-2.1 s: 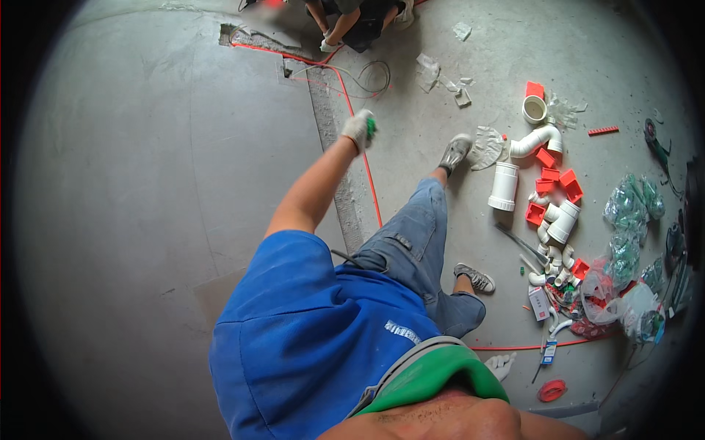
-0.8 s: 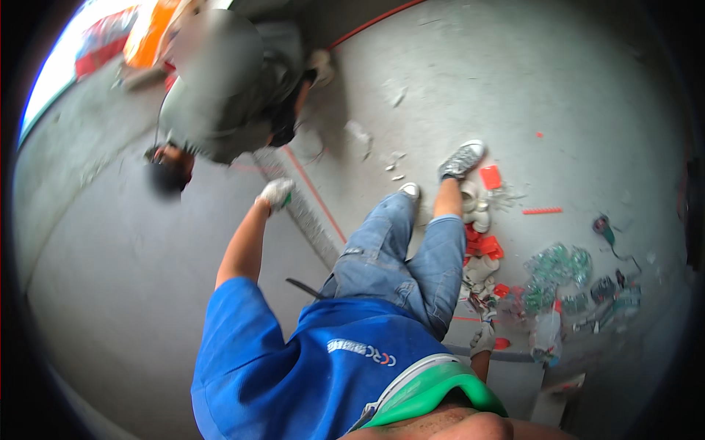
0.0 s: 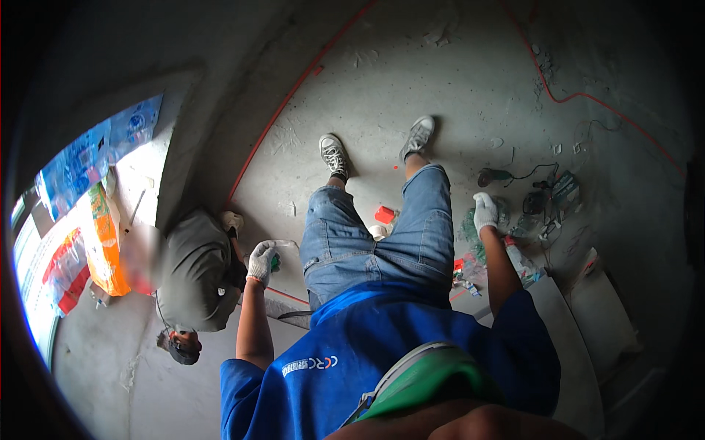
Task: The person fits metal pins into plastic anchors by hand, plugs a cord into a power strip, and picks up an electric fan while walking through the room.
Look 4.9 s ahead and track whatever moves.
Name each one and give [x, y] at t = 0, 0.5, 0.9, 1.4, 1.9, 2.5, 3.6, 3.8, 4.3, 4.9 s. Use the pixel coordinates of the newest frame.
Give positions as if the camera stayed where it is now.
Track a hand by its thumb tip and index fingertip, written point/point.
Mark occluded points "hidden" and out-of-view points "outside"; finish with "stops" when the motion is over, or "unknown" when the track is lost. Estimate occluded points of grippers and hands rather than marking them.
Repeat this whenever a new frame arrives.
bunch of green plastic anchors: [274, 262] [368, 293] [405, 280] [519, 207] [632, 97] [627, 223] [617, 270] [625, 265] hidden hidden
thin metal pin: hidden hidden hidden [508, 78] [557, 159] [592, 293] [594, 283] [605, 276] [617, 289] [597, 312]
left hand: [275, 249]/[275, 246] [367, 280]/[366, 278] [400, 268]/[398, 269] [437, 98]/[435, 106] [632, 99]/[629, 106] [620, 233]/[616, 235] [618, 271]/[615, 275] [626, 267]/[622, 269] [623, 290]/[619, 288] [595, 319]/[591, 316]
right hand: [481, 197]/[478, 196] [478, 58]/[484, 57] [457, 45]/[460, 42] [506, 75]/[507, 75] [631, 101]/[620, 98] [592, 292]/[593, 287] [566, 310]/[560, 302] [581, 299]/[580, 291] [613, 291]/[614, 285] [595, 314]/[597, 307]

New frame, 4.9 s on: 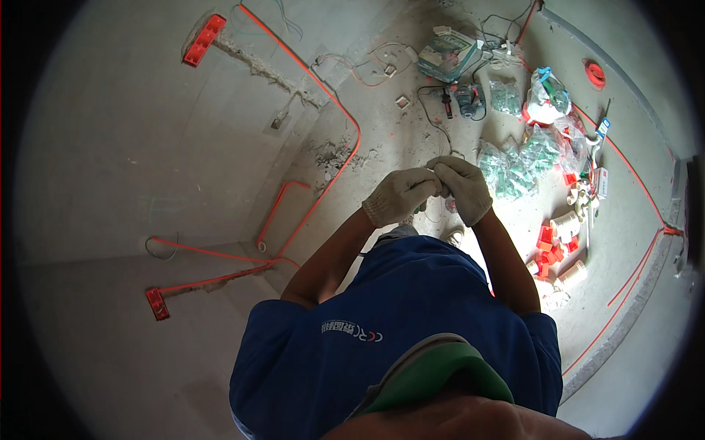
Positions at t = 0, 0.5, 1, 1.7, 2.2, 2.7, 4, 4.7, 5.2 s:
bunch of green plastic anchors: hidden hidden hidden hidden [439, 211] [442, 206] [433, 204] [410, 196] [417, 203]
thin metal pin: [431, 170] [417, 180] hidden hidden hidden [461, 205] [445, 213] [430, 201] [438, 209]
left hand: [434, 187]/[439, 191] [410, 183]/[410, 172] [398, 199]/[394, 199] [430, 209]/[435, 206] [448, 191]/[451, 194] [446, 178]/[452, 185] [433, 175]/[438, 178] [403, 166]/[410, 168] [414, 173]/[418, 175]
right hand: [439, 168]/[429, 168] [427, 184]/[426, 187] [406, 202]/[411, 205] [435, 215]/[425, 194] [456, 222]/[459, 190] [471, 211]/[454, 224] [458, 245]/[450, 227] [447, 228]/[447, 214] [449, 229]/[454, 226]

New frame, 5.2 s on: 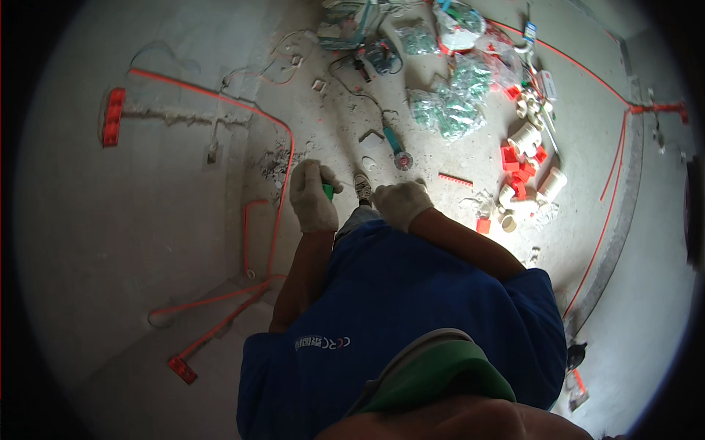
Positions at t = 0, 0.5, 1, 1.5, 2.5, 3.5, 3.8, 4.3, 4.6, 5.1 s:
bunch of green plastic anchors: [328, 191] [320, 188] [352, 189] [358, 196] [369, 173] [370, 176] [382, 188] [377, 188] [368, 186] [365, 197]
thin metal pin: [356, 187] [350, 191] [368, 184] [408, 172] [397, 183] [389, 177] [393, 179] [390, 177] [388, 170] [375, 157]
left hand: [312, 165]/[319, 164] [303, 161]/[309, 161] [338, 163]/[346, 160] [360, 171]/[370, 165] [359, 145]/[372, 139] [368, 155]/[372, 144] [385, 169]/[386, 158] [376, 161]/[385, 158] [373, 166]/[381, 163] [376, 178]/[384, 175]
right hand: [378, 201]/[384, 195] [380, 214]/[382, 209] [377, 193]/[371, 179] [423, 171]/[416, 171] [418, 200]/[411, 190] [412, 202]/[406, 193] [404, 198]/[393, 195] [398, 193]/[389, 195] [401, 177]/[391, 165] [394, 148]/[374, 144]

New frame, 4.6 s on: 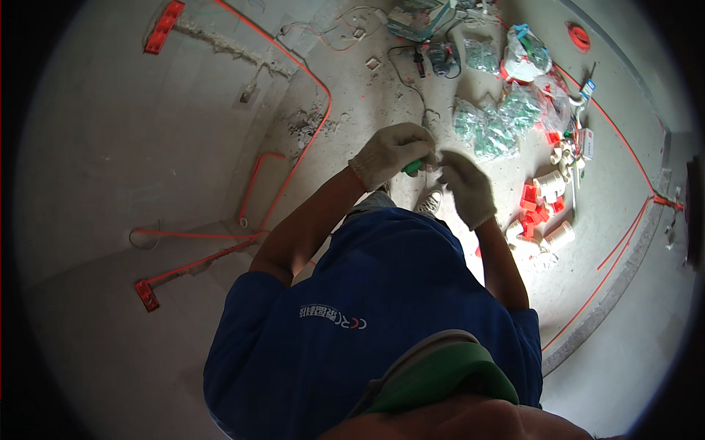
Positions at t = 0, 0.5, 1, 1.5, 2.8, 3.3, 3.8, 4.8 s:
bunch of green plastic anchors: [413, 166] [405, 176] [406, 153] [407, 148] [272, 85] [276, 29] outside outside
thin metal pin: [436, 157] [428, 141] [431, 131] [423, 140] [279, 79] hidden hidden hidden
left hand: [425, 149]/[432, 148] [423, 161]/[430, 162] [418, 137]/[424, 136] [416, 127]/[421, 126] [272, 73]/[281, 75] [276, 22]/[282, 25] outside outside
right hand: [446, 169]/[440, 155] [449, 140]/[432, 128] [448, 143]/[445, 137] [432, 147]/[426, 147] [284, 82]/[283, 88] [283, 24]/[288, 30] outside outside

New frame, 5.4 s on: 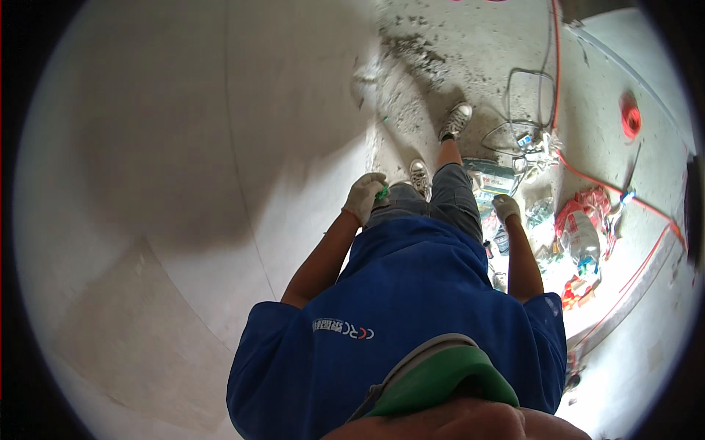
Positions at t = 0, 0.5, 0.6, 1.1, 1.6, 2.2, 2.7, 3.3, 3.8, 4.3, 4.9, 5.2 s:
bunch of green plastic anchors: [381, 192] [569, 112] [629, 98] hidden hidden hidden hidden hidden hidden hidden hidden hidden
left hand: [381, 187]/[387, 179] [569, 101]/[584, 118] [633, 100]/[645, 131] unknown
right hand: [494, 198]/[496, 195] [530, 166]/[526, 167] [533, 173]/[529, 174] [545, 151]/[539, 153] [556, 137]/[551, 139] unknown

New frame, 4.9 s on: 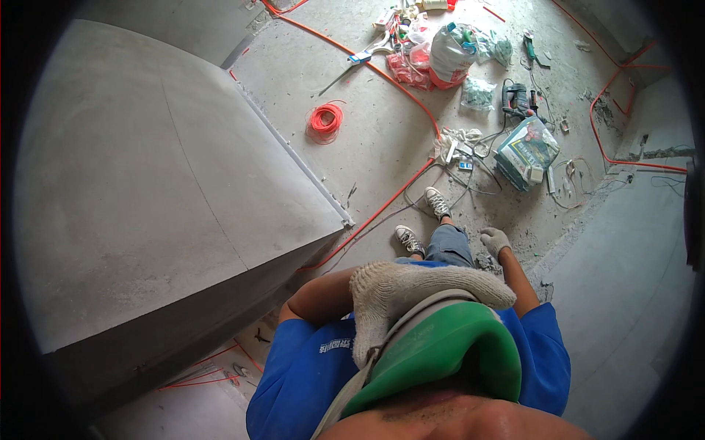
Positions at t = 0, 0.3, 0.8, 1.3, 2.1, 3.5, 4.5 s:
bunch of green plastic anchors: hidden hidden [448, 318] [391, 243] [385, 245] [527, 225] [515, 208]
left hand: [403, 261]/[486, 276] [396, 305]/[496, 307] [406, 377]/[525, 296] [394, 221]/[404, 218] [380, 238]/[386, 227] [530, 226]/[529, 214] [521, 216]/[519, 217]
right hand: [483, 238]/[481, 233] [481, 263]/[480, 260] [477, 258]/[476, 254] [482, 267]/[479, 264] [480, 257]/[478, 254] [518, 244]/[514, 236] [509, 220]/[524, 209]

